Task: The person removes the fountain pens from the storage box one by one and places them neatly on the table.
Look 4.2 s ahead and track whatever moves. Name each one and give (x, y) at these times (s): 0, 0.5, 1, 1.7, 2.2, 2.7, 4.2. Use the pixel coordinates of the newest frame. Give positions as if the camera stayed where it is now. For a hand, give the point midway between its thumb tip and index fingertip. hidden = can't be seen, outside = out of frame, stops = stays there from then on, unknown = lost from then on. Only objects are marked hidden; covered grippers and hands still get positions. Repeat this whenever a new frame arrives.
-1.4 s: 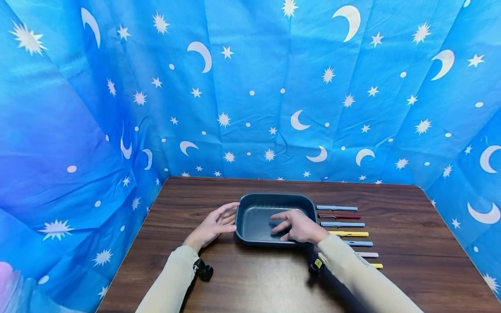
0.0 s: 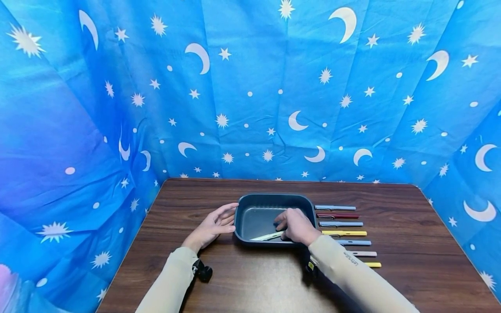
pale green fountain pen: (272, 236) (274, 234) (274, 226) (278, 216) (287, 215) (300, 217) (357, 256)
right hand: (267, 227) (267, 225) (265, 221) (273, 214) (282, 213) (295, 213) (353, 253)

